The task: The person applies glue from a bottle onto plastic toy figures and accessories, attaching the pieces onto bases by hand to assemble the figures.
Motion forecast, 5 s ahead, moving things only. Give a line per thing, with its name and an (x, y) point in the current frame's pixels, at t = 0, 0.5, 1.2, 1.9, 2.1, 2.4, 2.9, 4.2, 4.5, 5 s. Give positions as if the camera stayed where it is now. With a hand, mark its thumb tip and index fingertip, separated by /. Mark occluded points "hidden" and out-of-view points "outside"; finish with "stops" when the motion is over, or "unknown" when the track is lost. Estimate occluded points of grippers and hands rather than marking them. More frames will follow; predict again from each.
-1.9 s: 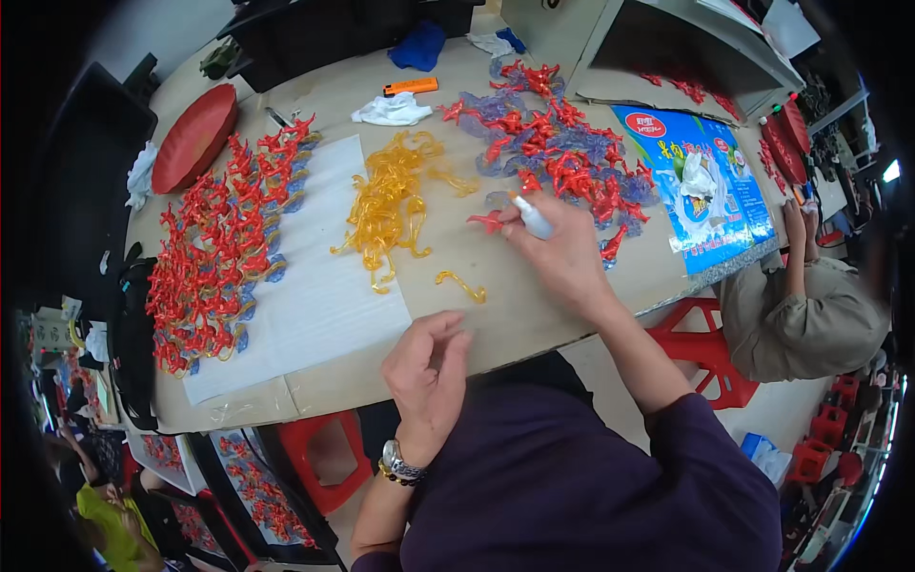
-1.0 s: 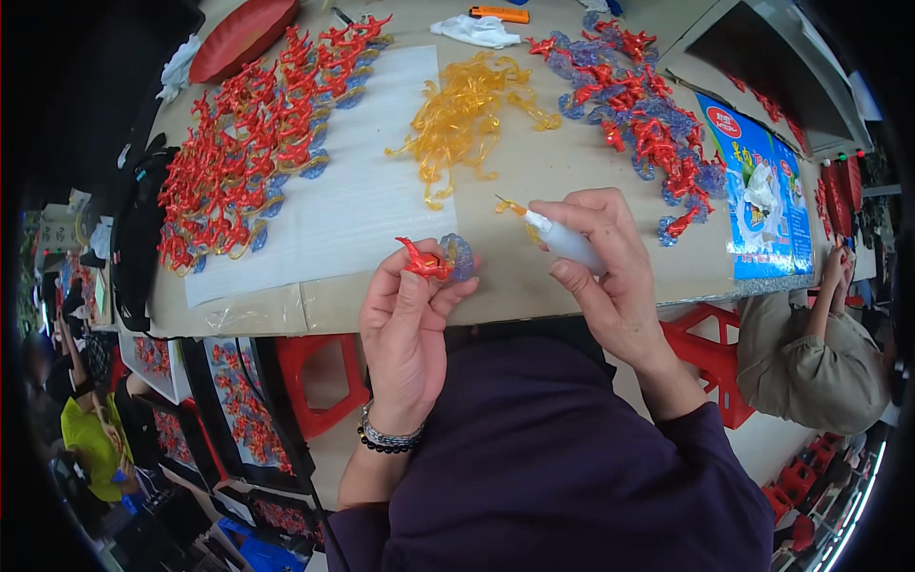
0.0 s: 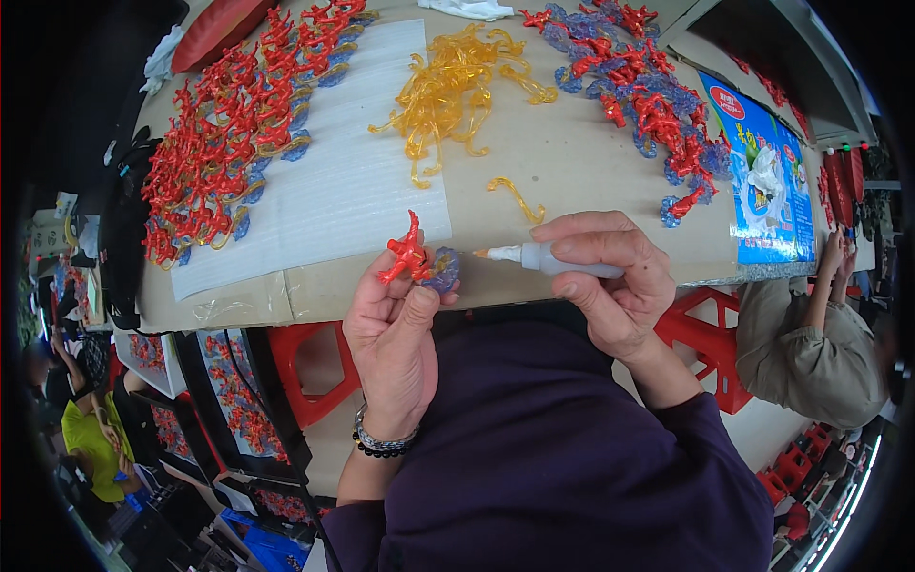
white glue bottle: (558, 257) (552, 263) (553, 265) (558, 266) (548, 272) (537, 279) (525, 277) (564, 225) (611, 194) (567, 137)
red toy figure on blue base: (422, 262) (428, 264) (428, 262) (428, 260) (436, 259) (447, 259) (448, 258) (430, 261) (437, 261) (428, 266)
curved translucent yellow plastic piece: (516, 199) (516, 199) (516, 199) (516, 199) (516, 199) (516, 199) (516, 199) (533, 186) (548, 208) (543, 186)
left hand: (426, 287)/(406, 234) (443, 293)/(405, 240) (431, 287)/(414, 238) (437, 291)/(417, 237) (444, 297)/(432, 239) (441, 296)/(452, 248) (444, 294)/(455, 245) (409, 294)/(427, 255) (419, 294)/(437, 253) (411, 298)/(434, 247)
right hand: (550, 280)/(560, 247) (541, 289)/(555, 257) (541, 285)/(557, 260) (549, 287)/(564, 262) (545, 297)/(561, 272) (534, 306)/(548, 281) (525, 305)/(534, 283) (560, 222)/(552, 209) (564, 200)/(570, 186) (544, 167)/(549, 153)

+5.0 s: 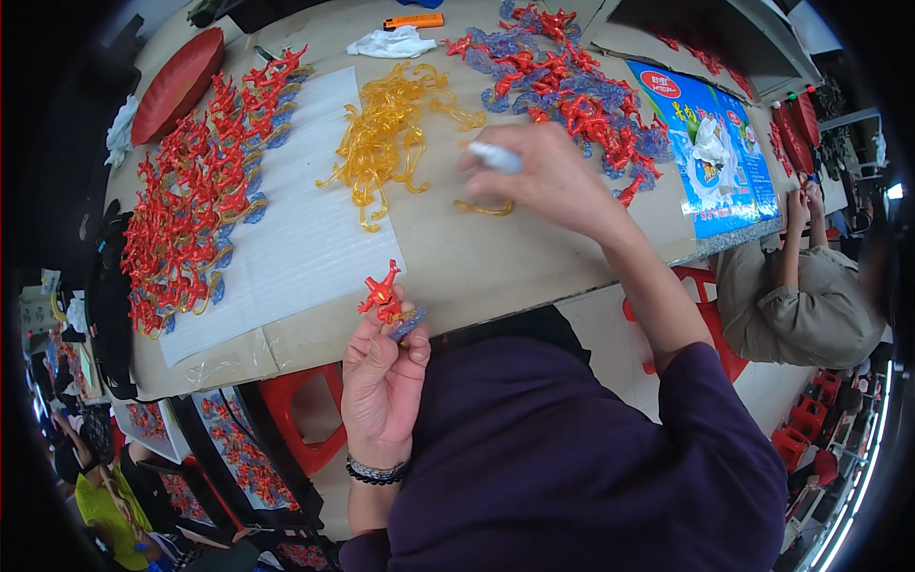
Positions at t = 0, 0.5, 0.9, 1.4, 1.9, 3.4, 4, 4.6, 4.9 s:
white glue bottle: (499, 157) (525, 202) (523, 239) (495, 262) (499, 273) (502, 338) (501, 347) (499, 355) (500, 359)
red toy figure on blue base: (389, 303) (407, 295) (406, 295) (414, 300) (422, 300) stops
curved translucent yellow plastic piece: (485, 209) (480, 200) (438, 282) (420, 315) (421, 325) (415, 315) (408, 322) (412, 324) (414, 326)
left hand: (377, 335)/(393, 284) (398, 330)/(409, 284) (420, 330)/(395, 283) (436, 338)/(410, 287) (442, 335)/(417, 285) (401, 322)/(402, 302) (415, 327)/(388, 307) (415, 326)/(384, 317) (413, 329)/(381, 319)
right hand: (481, 190)/(485, 176) (518, 212)/(515, 196) (475, 268)/(472, 258) (452, 299)/(451, 286) (454, 306)/(454, 293) (454, 318)/(453, 287) (449, 325)/(451, 294) (447, 331)/(450, 304) (448, 330)/(452, 303)

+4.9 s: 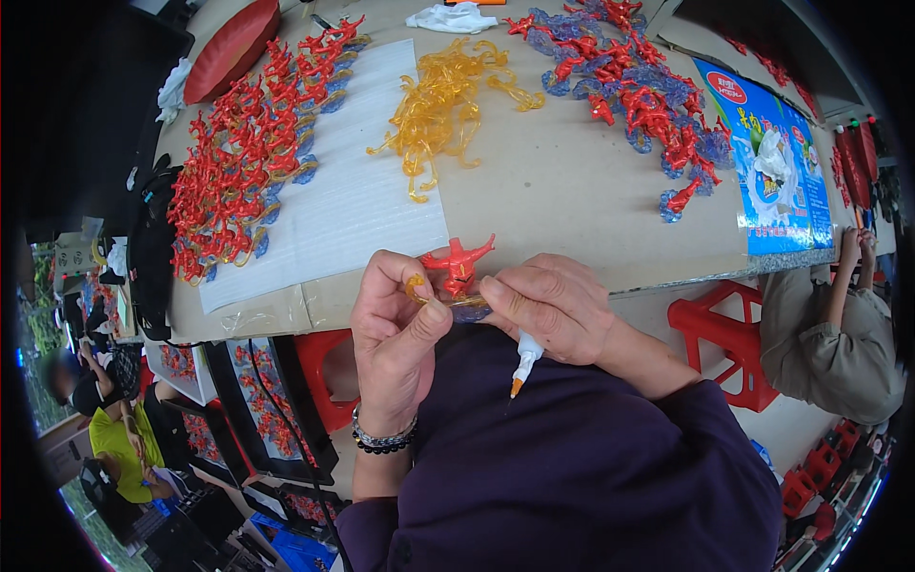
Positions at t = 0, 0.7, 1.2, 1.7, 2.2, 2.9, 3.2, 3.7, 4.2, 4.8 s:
white glue bottle: (530, 346) (530, 349) (528, 355) (527, 360) (516, 347) (523, 331) (529, 317) (528, 311) (523, 310) (514, 311)
curved translucent yellow plastic piece: (449, 300) (445, 297) (436, 295) (431, 291) (424, 281) (434, 268) (432, 270) (434, 266) (464, 283) (452, 265)
left hand: (447, 303)/(416, 290) (449, 300)/(422, 284) (448, 295)/(425, 284) (444, 294)/(427, 283) (436, 289)/(432, 274) (438, 275)/(467, 257) (442, 273)/(477, 262) (440, 270)/(474, 261) (434, 268)/(465, 258) (436, 268)/(455, 255)

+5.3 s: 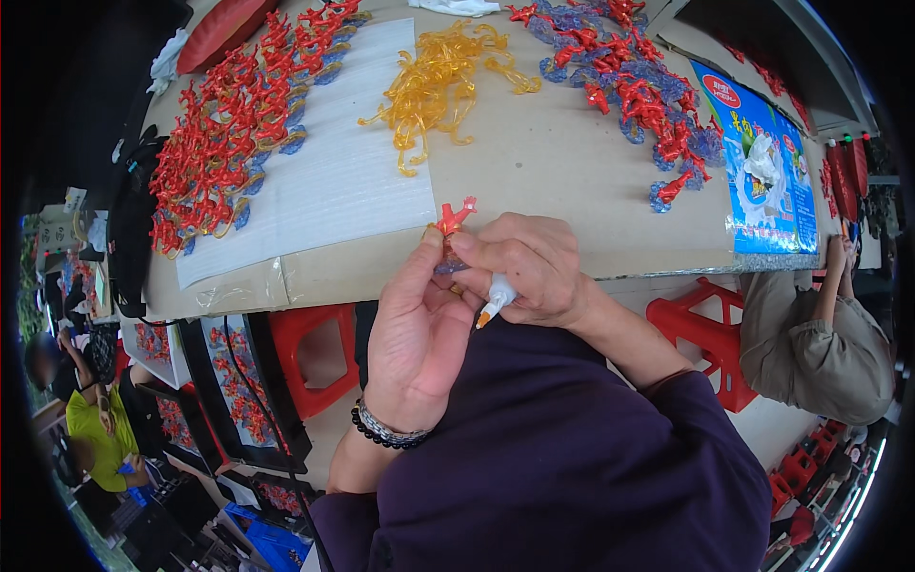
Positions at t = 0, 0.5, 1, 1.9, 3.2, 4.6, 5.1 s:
white glue bottle: (500, 293) (504, 297) (513, 283) (521, 331) (518, 234) (511, 239) (583, 210)
red toy figure on blue base: (450, 236) (456, 234) (452, 230) (473, 246) (443, 230) (447, 231) (432, 234)
curved translucent yellow plastic piece: (436, 233) (434, 230) (431, 228) (457, 250) (451, 248) (451, 249) (412, 234)
left hand: (423, 234)/(444, 227) (426, 233)/(453, 227) (423, 230)/(459, 227) (438, 248)/(477, 235) (418, 258)/(423, 223) (422, 259)/(428, 226) (424, 248)/(415, 226)
right hand: (452, 280)/(464, 249) (454, 279)/(465, 247) (461, 271)/(470, 232) (491, 290)/(483, 275) (555, 260)/(540, 224) (542, 258)/(534, 238) (523, 223)/(542, 166)

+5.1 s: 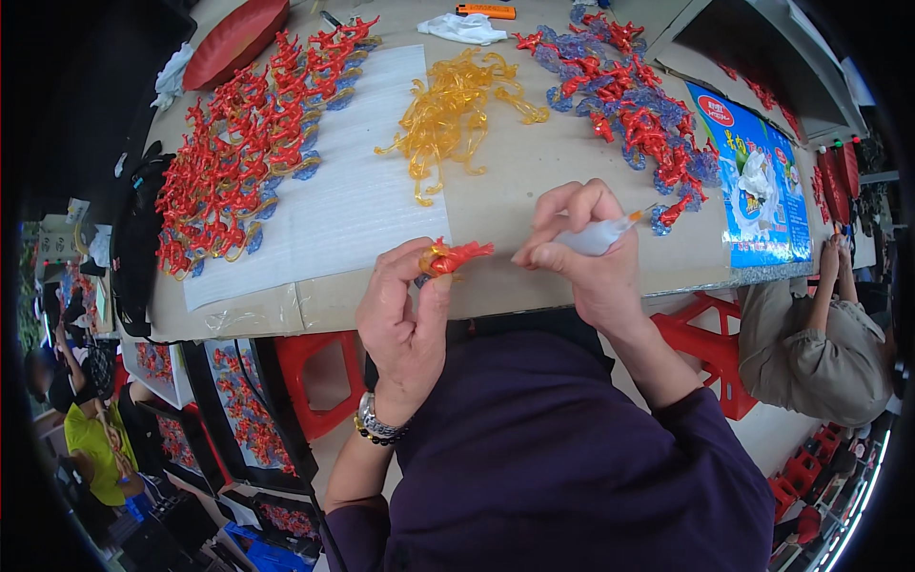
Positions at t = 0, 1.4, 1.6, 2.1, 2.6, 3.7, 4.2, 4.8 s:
white glue bottle: (592, 237) (585, 305) (594, 317) (604, 338) (591, 313) (570, 271) (546, 238) (576, 297)
red toy figure on blue base: (449, 262) (507, 287) (510, 295) (516, 306) (508, 299) (498, 280) (484, 256) (470, 255)
curved translucent yellow plastic piece: (430, 262) (488, 297) (489, 300) (508, 315) (498, 303) (478, 284) (465, 262) (466, 269)
left hand: (442, 275)/(433, 255) (478, 296)/(476, 287) (478, 296)/(482, 284) (499, 311)/(499, 302) (492, 299)/(494, 297) (472, 292)/(465, 266) (474, 283)/(447, 231) (453, 277)/(468, 252)
right hand: (536, 251)/(554, 196) (512, 295)/(524, 278) (520, 304)/(529, 288) (530, 311)/(536, 303) (518, 308)/(523, 292) (499, 298)/(506, 268) (487, 277)/(486, 239) (510, 294)/(520, 247)

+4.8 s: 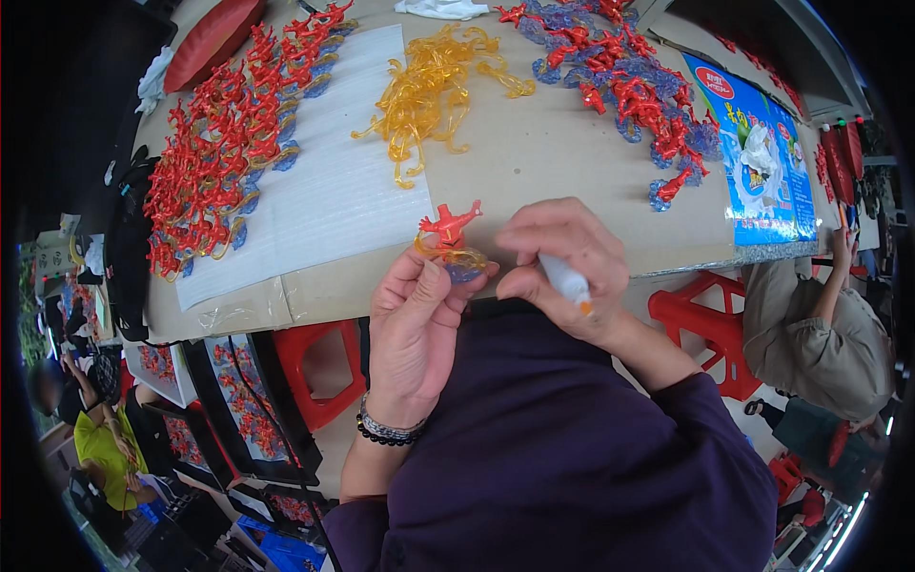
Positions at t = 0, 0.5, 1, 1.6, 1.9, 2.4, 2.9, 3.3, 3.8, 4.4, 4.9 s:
white glue bottle: (566, 280) (535, 298) (530, 318) (564, 274) (556, 280) (505, 208) outside outside (248, 26) (241, 49) (245, 7)
red toy figure on blue base: (453, 239) (465, 246) (467, 252) (487, 271) (481, 267) (395, 213) outside (239, 32) (247, 40) hidden hidden
curved translucent yellow plastic piece: (449, 255) (461, 256) (465, 262) (472, 279) (468, 276) (379, 225) (317, 8) (232, 41) hidden hidden hidden
left hand: (434, 263)/(451, 236) (438, 259)/(460, 241) (440, 259)/(461, 247) (447, 274)/(474, 258) (435, 263)/(474, 253) (349, 259)/(382, 222) (330, 230)/(320, 216) (343, 237)/(334, 225) (343, 236)/(334, 225) (342, 237)/(332, 225) (321, 236)/(320, 226)
right hand: (496, 279)/(504, 229) (479, 285)/(486, 246) (485, 283)/(487, 267) (502, 282)/(502, 230) (494, 278)/(495, 241) (424, 204)/(430, 185) outside (246, 22)/(252, 13) (254, 29)/(256, 23) (250, 49)/(252, 39) (261, 14)/(267, 4)

